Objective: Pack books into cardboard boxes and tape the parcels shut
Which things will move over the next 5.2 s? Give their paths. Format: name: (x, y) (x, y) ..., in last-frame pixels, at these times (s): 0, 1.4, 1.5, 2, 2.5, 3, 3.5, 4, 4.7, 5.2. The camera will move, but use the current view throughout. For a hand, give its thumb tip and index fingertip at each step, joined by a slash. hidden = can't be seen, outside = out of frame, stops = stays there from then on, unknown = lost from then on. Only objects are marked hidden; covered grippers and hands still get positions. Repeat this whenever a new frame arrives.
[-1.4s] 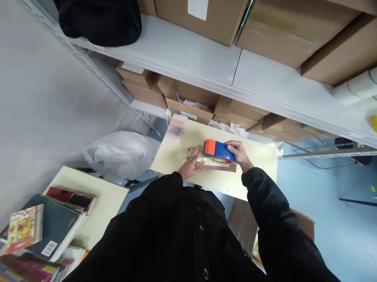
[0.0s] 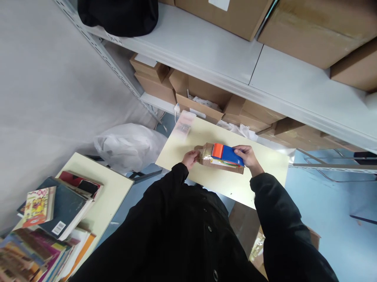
small brown cardboard box: (221, 162) (225, 160) (226, 156) (221, 155) (221, 156) (218, 154) (217, 155) (217, 153) (217, 157) (217, 157)
blue and orange tape dispenser: (227, 155) (253, 158) (264, 160) (273, 171) (264, 168) (274, 172) (260, 168) (269, 164) (260, 179) (260, 177)
left hand: (201, 151)/(198, 153) (208, 166)/(214, 141) (206, 165)/(213, 140) (199, 162)/(210, 141) (222, 177)/(234, 151) (227, 171)/(242, 158) (228, 171)/(241, 155) (229, 172)/(242, 153) (197, 166)/(191, 145) (199, 165)/(199, 151)
right hand: (234, 151)/(232, 151) (248, 154)/(247, 155) (260, 157)/(259, 157) (267, 167)/(265, 167) (254, 163)/(254, 164) (269, 169)/(267, 172) (249, 160)/(250, 159) (263, 162)/(266, 167) (245, 186)/(252, 173) (226, 179)/(237, 162)

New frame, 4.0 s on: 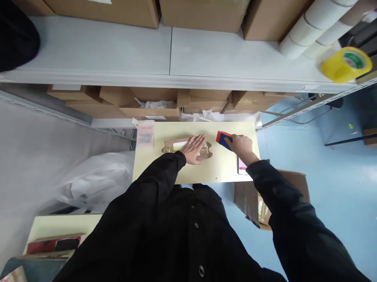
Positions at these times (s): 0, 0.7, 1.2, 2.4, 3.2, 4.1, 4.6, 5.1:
small brown cardboard box: (186, 148) (187, 152) (187, 152) (188, 156) (189, 164) (190, 164) (190, 161) (189, 152)
blue and orange tape dispenser: (226, 140) (227, 155) (226, 151) stops
left hand: (202, 162)/(206, 138) (169, 170)/(156, 152) (172, 168)/(168, 154) (167, 178)/(166, 159) (159, 159)/(159, 162) (172, 176)/(174, 163) (175, 182)/(172, 151) (177, 170)/(171, 140)
right hand: (226, 139)/(232, 141) (224, 166)/(226, 151) (204, 168)/(207, 148) (209, 168)/(212, 157) unknown

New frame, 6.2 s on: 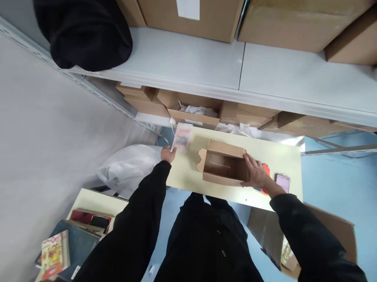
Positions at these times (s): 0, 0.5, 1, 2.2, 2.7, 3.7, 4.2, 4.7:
pink book in plastic wrap: (183, 137) (183, 136) (183, 137) (227, 161) (225, 165) stops
left hand: (175, 149)/(171, 147) (184, 148)/(173, 144) (178, 146)/(176, 143) (210, 153)/(216, 150) (211, 160)/(216, 156) (206, 171)/(203, 153) (203, 185)/(210, 155) (199, 167)/(210, 155)
right hand: (240, 182)/(245, 154) (241, 182)/(245, 155) (240, 182)/(245, 155) (237, 184)/(241, 155) (237, 182)/(242, 156) (238, 184)/(244, 154) (243, 181)/(257, 156) (249, 180)/(254, 165)

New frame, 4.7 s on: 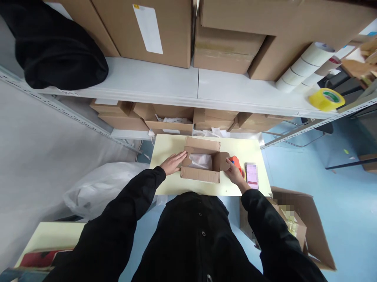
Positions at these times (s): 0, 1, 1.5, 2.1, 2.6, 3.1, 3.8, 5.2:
blue and orange tape dispenser: (237, 166) (237, 166) (237, 166) (237, 166) (237, 168) (234, 164) (201, 157) (210, 158)
left hand: (179, 167)/(187, 155) (183, 165)/(186, 158) (183, 165)/(177, 151) (184, 168)/(183, 156) (186, 174)/(192, 160) (186, 176)/(191, 161) (188, 166)/(189, 161) (175, 162)/(172, 165)
right hand: (222, 170)/(225, 157) (218, 163)/(217, 160) (217, 160)/(219, 143) (216, 164)/(213, 157) (227, 165)/(228, 159) (233, 170)/(234, 171) (205, 149)/(214, 157) (209, 152)/(220, 158)

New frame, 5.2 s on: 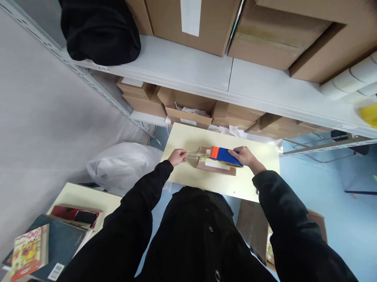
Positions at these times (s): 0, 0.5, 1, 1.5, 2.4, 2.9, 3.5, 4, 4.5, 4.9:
small brown cardboard box: (216, 164) (216, 164) (219, 163) (221, 164) (216, 156) (213, 156) (215, 156) (214, 156) (211, 156) (211, 155)
blue and orange tape dispenser: (226, 157) (225, 156) (227, 156) (231, 158) (247, 162) (255, 164) (241, 160) (254, 161) (249, 168) (246, 169)
left hand: (190, 153)/(186, 156) (195, 158)/(195, 159) (203, 176)/(207, 145) (202, 169)/(207, 146) (198, 167)/(202, 143) (215, 170)/(230, 158) (208, 171)/(218, 152) (206, 168)/(210, 144) (195, 165)/(193, 151) (194, 165)/(193, 158)
right hand: (228, 151)/(238, 159) (228, 152)/(237, 160) (228, 152)/(235, 160) (226, 154)/(233, 161) (242, 158)/(248, 161) (253, 161)/(257, 164) (238, 158)/(240, 158) (259, 163)/(260, 166) (246, 176)/(247, 176) (243, 178)/(245, 173)

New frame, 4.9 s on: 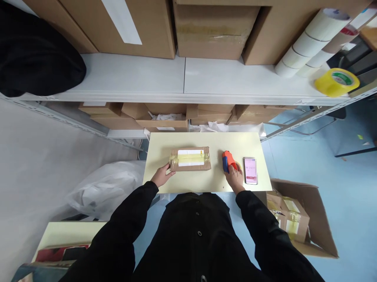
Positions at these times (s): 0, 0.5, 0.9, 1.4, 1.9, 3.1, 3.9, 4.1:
small brown cardboard box: (190, 158) (190, 157) (189, 168) (187, 166) (187, 166) (203, 168) (192, 167) (191, 167)
blue and orange tape dispenser: (229, 162) (231, 163) (231, 163) (231, 163) (230, 163) (235, 171) (238, 188) (238, 189)
left hand: (175, 172)/(174, 165) (174, 169)/(174, 165) (171, 164)/(170, 172) (171, 163)/(170, 169) (170, 161)/(168, 164) (225, 162)/(222, 163) (207, 160)/(207, 158) (207, 159)/(207, 157)
right hand: (227, 172)/(230, 167) (205, 169)/(207, 154) (204, 158)/(202, 159) (212, 165)/(214, 160) (224, 173)/(227, 172) (239, 177)/(239, 184) (239, 187)/(235, 195) (239, 188)/(233, 196)

